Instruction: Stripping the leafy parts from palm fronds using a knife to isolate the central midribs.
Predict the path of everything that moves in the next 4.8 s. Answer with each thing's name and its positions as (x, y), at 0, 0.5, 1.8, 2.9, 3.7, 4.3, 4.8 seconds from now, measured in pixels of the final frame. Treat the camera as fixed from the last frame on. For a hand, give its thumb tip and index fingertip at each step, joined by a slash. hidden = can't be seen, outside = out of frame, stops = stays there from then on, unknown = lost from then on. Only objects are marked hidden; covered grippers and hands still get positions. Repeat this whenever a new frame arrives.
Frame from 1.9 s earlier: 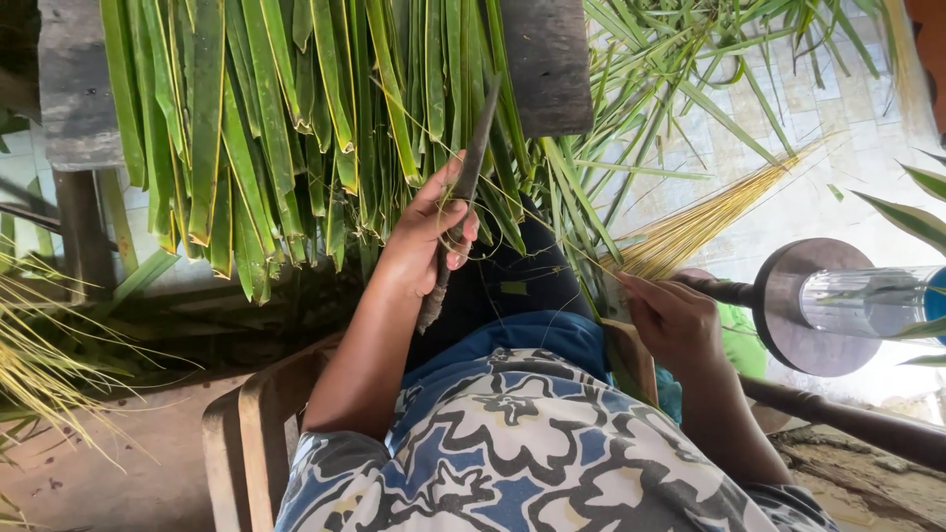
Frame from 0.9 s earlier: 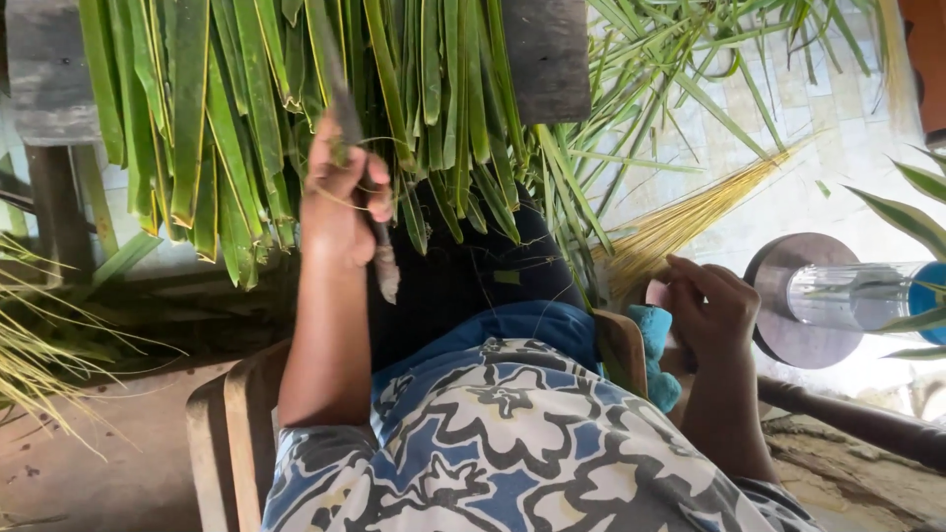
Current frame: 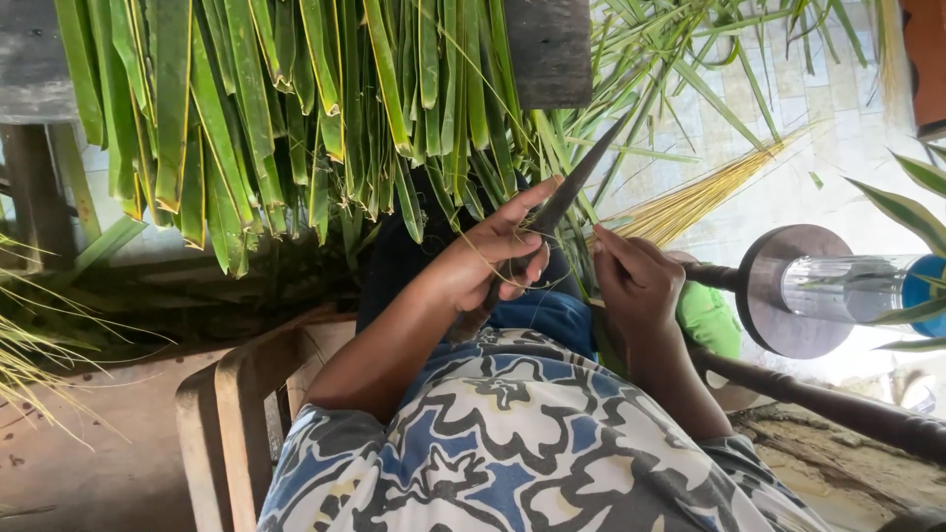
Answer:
long dark-bladed knife: (545, 220) (511, 195) (388, 112) (535, 213) (434, 171) (621, 253) (583, 265)
thin yellow palm midrib: (520, 130) (525, 161) (552, 201) (505, 134) (768, 163) (756, 224) (702, 210)
left hand: (534, 237)/(551, 180) (504, 208)/(515, 145) (389, 138)/(374, 65) (527, 227)/(538, 169) (436, 195)/(449, 155) (608, 276)/(638, 218) (569, 280)/(584, 256)
right hand: (598, 245)/(596, 230) (610, 267)/(604, 254) (663, 275)/(664, 264) (597, 233)/(590, 224) (795, 179)/(789, 184) (783, 274)/(802, 279) (733, 238)/(734, 238)

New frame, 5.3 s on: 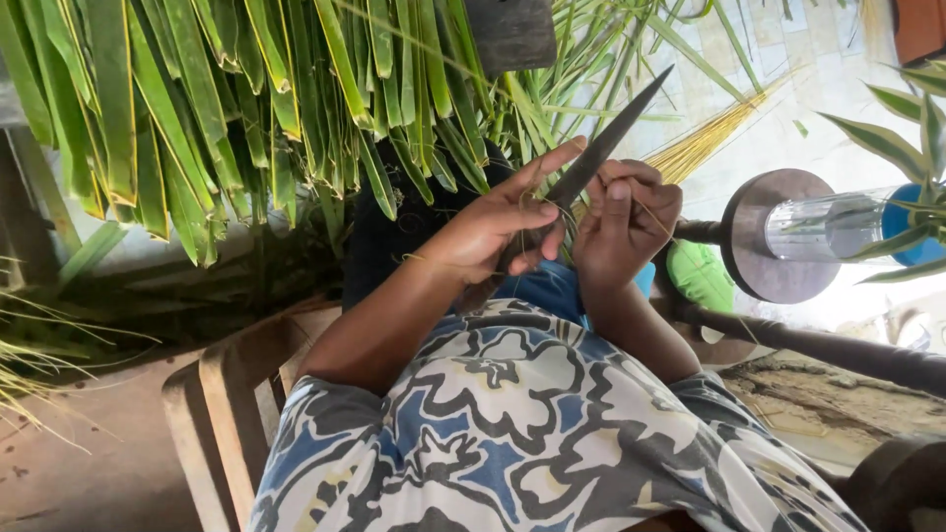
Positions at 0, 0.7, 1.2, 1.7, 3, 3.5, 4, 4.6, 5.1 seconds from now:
long dark-bladed knife: (565, 192) (515, 161) (489, 131) (521, 159) (521, 184) (480, 164) (481, 173) (493, 199) (480, 197)
thin yellow palm midrib: (569, 145) (544, 130) (483, 82) (505, 115) (496, 117) (481, 127) (482, 127) (471, 136) (469, 130)
left hand: (551, 209)/(572, 145) (506, 174)/(523, 107) (491, 147)/(488, 81) (511, 185)/(514, 122) (510, 205)/(524, 148) (474, 182)/(483, 125) (474, 189)/(484, 133) (485, 217)/(491, 167) (477, 213)/(482, 158)
right hand: (621, 185)/(635, 196) (619, 215)/(630, 218) (577, 228)/(563, 235) (539, 176)/(548, 135) (541, 179)/(526, 197) (530, 191)/(513, 182) (530, 201)/(521, 193) (514, 187)/(511, 204) (510, 183)/(503, 194)

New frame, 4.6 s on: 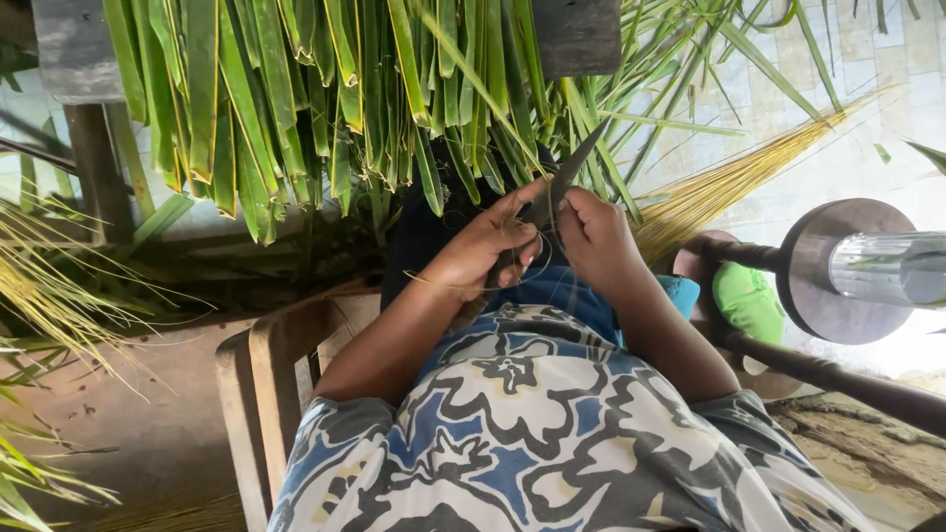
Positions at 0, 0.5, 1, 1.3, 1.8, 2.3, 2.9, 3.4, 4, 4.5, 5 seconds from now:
long dark-bladed knife: (540, 211) (527, 210) (524, 194) (526, 195) (499, 174) (492, 172) (534, 206) (538, 216) (499, 178) (533, 216) (525, 204)
thin yellow palm midrib: (525, 148) (523, 143) (520, 146) (524, 141) (524, 164) (535, 165) (534, 157) (536, 165) (533, 179) (529, 165) (528, 166)
left hand: (530, 228)/(541, 179) (523, 225)/(534, 171) (517, 210)/(528, 160) (517, 214)/(530, 160) (492, 191)/(503, 136) (488, 185)/(497, 129) (527, 223)/(543, 165) (531, 233)/(549, 177) (493, 196)/(501, 143) (529, 231)/(538, 177) (519, 218)/(527, 169)
right hand: (562, 202)/(557, 218) (559, 198)/(550, 208) (560, 203)/(552, 190) (562, 200)/(551, 191) (565, 218)/(550, 209) (573, 212)/(561, 200) (566, 200)/(557, 190) (567, 203)/(556, 193) (570, 221)/(558, 216) (563, 195)/(555, 209) (561, 208)/(552, 194)

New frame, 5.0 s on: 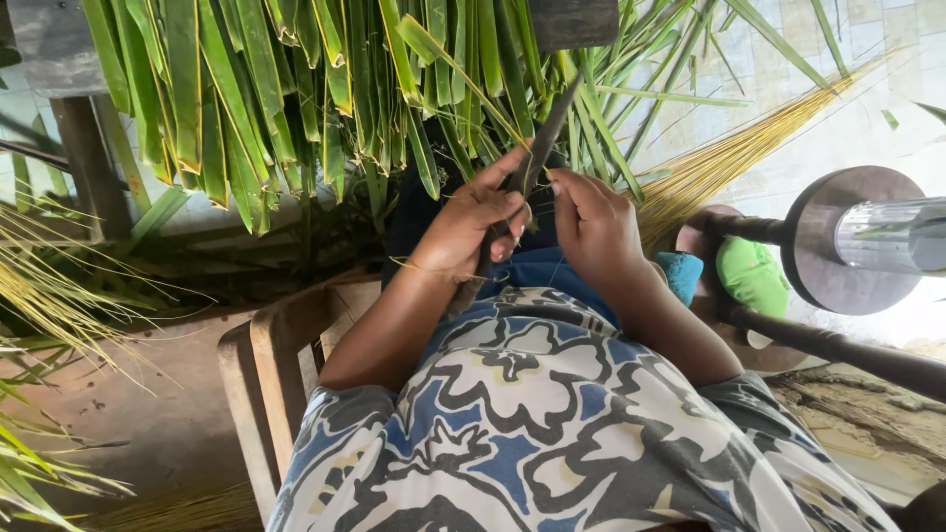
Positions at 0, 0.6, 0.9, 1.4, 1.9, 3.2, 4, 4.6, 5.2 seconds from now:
long dark-bladed knife: (522, 182) (537, 198) (508, 171) (521, 177) (524, 185) (502, 166) (514, 164) (539, 190) (529, 173)
thin yellow palm midrib: (523, 142) (533, 149) (544, 170) (532, 158) (535, 159) (545, 168) (551, 165) stops
left hand: (516, 197)/(523, 145) (528, 215)/(540, 162) (503, 184)/(513, 136) (517, 192)/(526, 150) (518, 202)/(529, 147) (498, 187)/(503, 131) (509, 182)/(516, 133) (531, 210)/(539, 161) (523, 192)/(516, 137)
right hand: (559, 184)/(549, 171) (567, 185)/(557, 180) (566, 190)/(555, 182) (553, 185)/(545, 175) (560, 182)/(543, 177) (564, 190)/(555, 174) (575, 195)/(565, 173) (567, 178)/(558, 180) (563, 187)/(554, 175)

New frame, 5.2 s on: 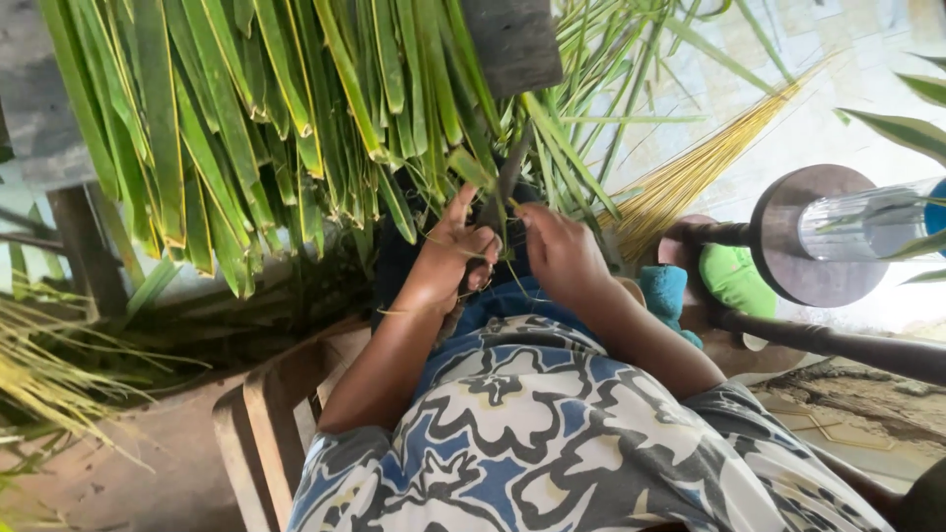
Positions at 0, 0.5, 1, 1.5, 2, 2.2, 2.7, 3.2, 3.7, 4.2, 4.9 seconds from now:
long dark-bladed knife: (492, 214) (477, 206) (475, 204) (483, 217) (476, 208) (437, 193) (506, 227) (502, 222) (485, 205) (478, 207) (477, 203)
left hand: (487, 232)/(476, 183) (477, 218)/(467, 170) (477, 219)/(467, 170) (484, 231)/(482, 186) (476, 220)/(472, 174) (440, 203)/(434, 155) (506, 254)/(513, 196) (495, 243)/(504, 192) (484, 219)/(485, 173) (474, 222)/(477, 171) (472, 222)/(480, 172)
right hand: (524, 224)/(515, 213) (522, 228)/(513, 212) (518, 231)/(510, 214) (518, 218)/(511, 203) (526, 228)/(513, 210) (539, 228)/(531, 211) (531, 218)/(526, 229) (521, 214)/(517, 235) (522, 222)/(504, 215) (532, 213)/(516, 201) (522, 216)/(516, 209)

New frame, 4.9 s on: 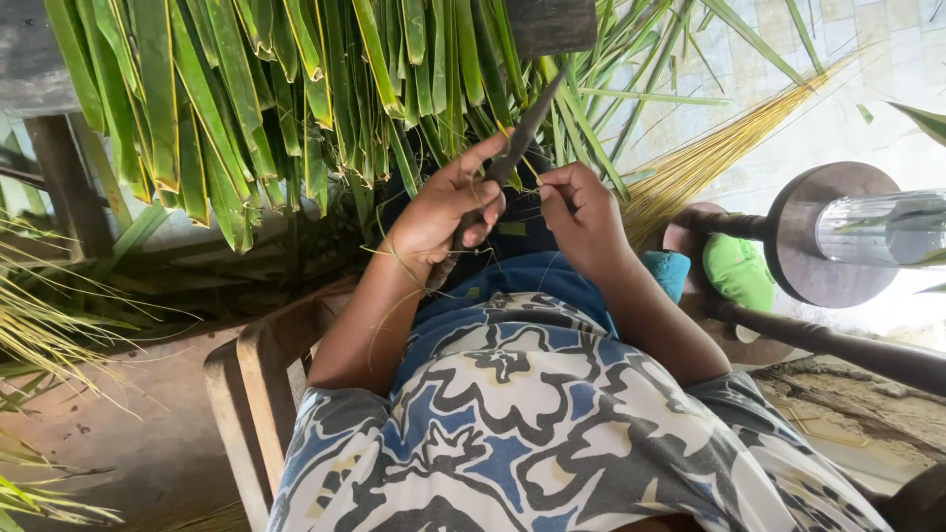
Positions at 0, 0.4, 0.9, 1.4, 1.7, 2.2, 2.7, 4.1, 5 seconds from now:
long dark-bladed knife: (500, 170) (460, 155) (499, 174) (492, 177) (462, 155) (516, 199) (471, 158) (496, 189) (512, 185)
thin yellow palm midrib: (537, 177) (539, 170) (534, 169) (528, 168) (537, 177) (542, 172) (536, 180) (533, 181) (740, 197)
left hand: (494, 190)/(505, 136) (465, 163)/(465, 105) (496, 193)/(509, 136) (487, 192)/(497, 134) (460, 168)/(467, 111) (510, 216)/(525, 156) (470, 175)/(478, 113) (486, 214)/(514, 151) (508, 211)/(523, 144)
right hand: (546, 188)/(540, 180) (552, 187)/(546, 178) (547, 182)/(537, 178) (543, 182)/(531, 174) (552, 195)/(542, 185) (549, 172)/(533, 180) (551, 189)/(536, 183) (549, 195)/(532, 190) (748, 158)/(744, 161)

